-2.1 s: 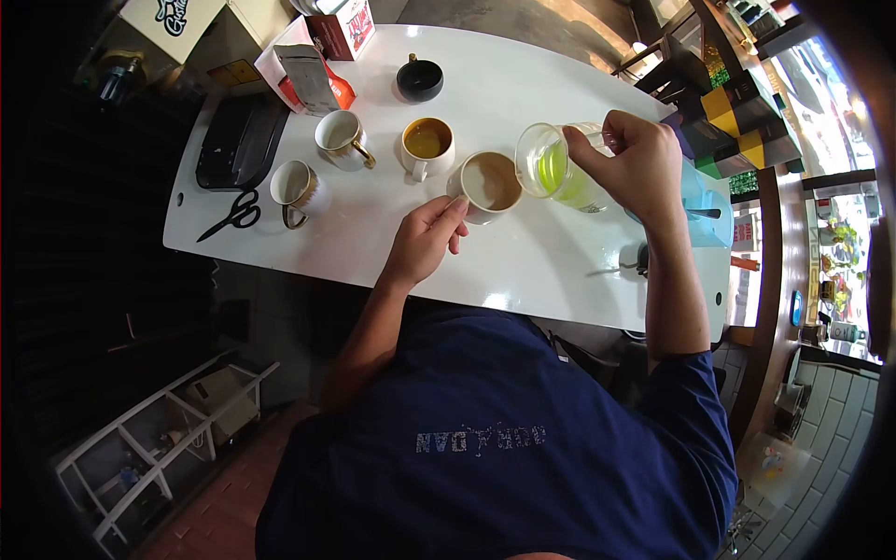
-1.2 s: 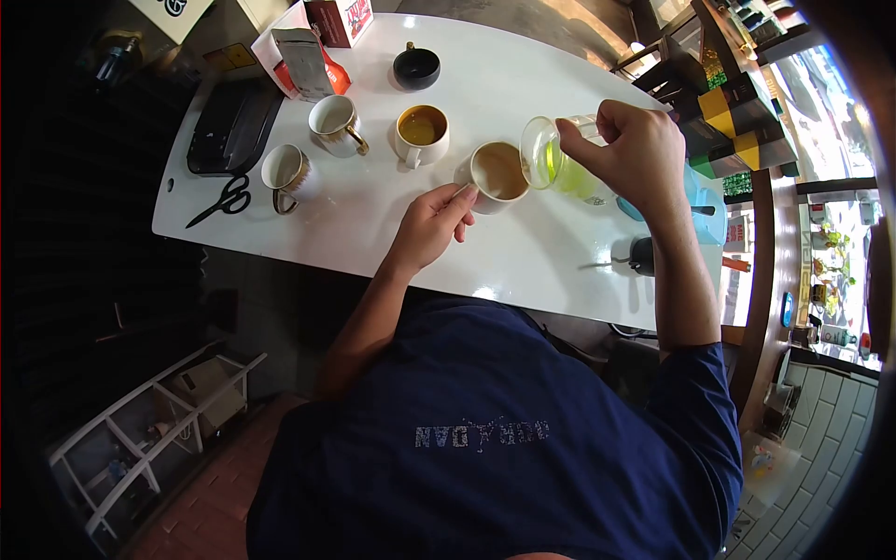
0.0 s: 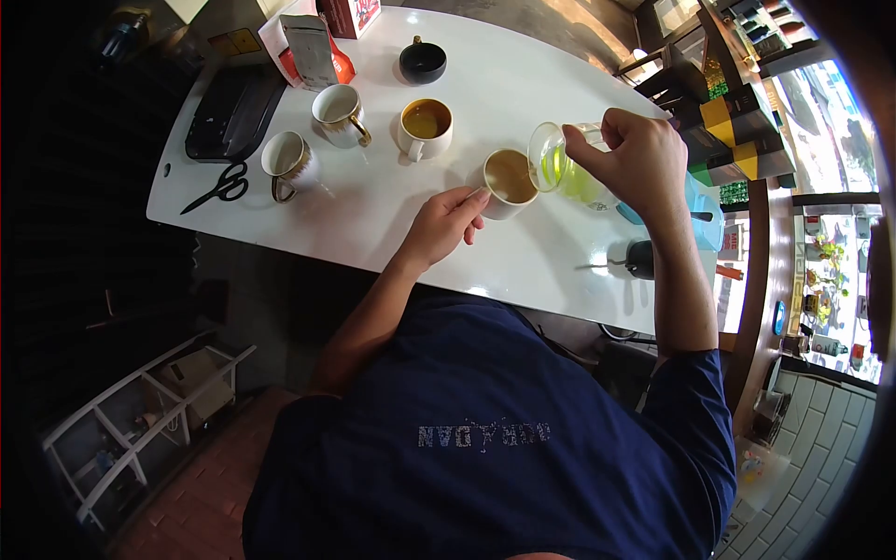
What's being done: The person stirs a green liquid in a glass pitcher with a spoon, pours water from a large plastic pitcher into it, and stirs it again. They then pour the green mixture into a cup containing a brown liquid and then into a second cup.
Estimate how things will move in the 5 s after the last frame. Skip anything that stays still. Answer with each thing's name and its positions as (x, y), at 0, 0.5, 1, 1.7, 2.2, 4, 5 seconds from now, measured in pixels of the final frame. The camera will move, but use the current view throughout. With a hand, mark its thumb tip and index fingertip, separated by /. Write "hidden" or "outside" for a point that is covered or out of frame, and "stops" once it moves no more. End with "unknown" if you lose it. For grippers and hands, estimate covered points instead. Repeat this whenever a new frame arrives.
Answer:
clear glass pitcher: (571, 162) (571, 166) (569, 168) (569, 177) (577, 175) stops
wide white ceramic cup: (508, 182) (509, 184) (510, 188) (512, 190) (518, 191) (523, 196) hidden
right hand: (571, 133)/(624, 153) (570, 138)/(624, 158) (566, 142)/(622, 161) (568, 148)/(615, 167) (575, 145)/(623, 163) (575, 155)/(621, 167) (572, 153)/(618, 165)

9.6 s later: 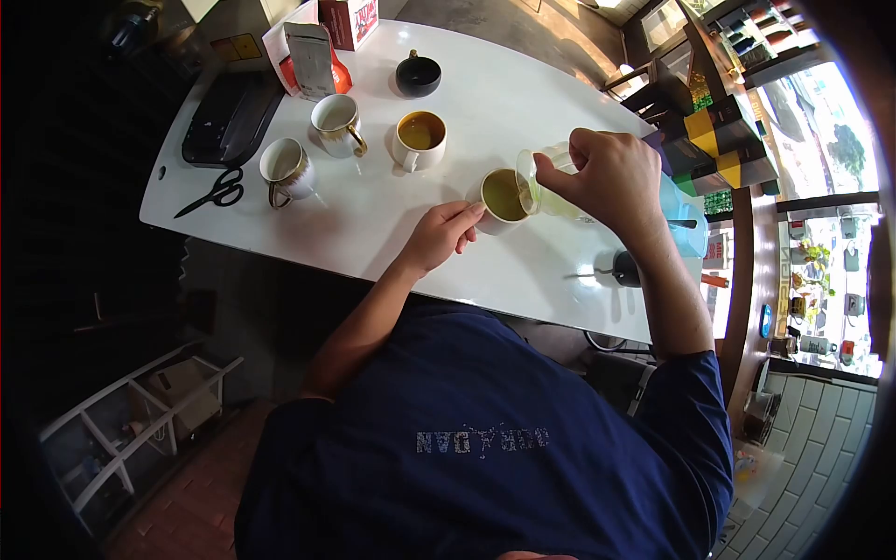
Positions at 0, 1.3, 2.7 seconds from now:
clear glass pitcher: (554, 183) (551, 176) (456, 104)
wide white ceramic cup: (504, 199) (503, 197) (376, 218)
left hand: (479, 202)/(475, 229) (477, 201)/(481, 222) (353, 235)/(362, 254)
right hand: (543, 162)/(586, 166) (542, 153)/(586, 163) (430, 84)/(464, 79)

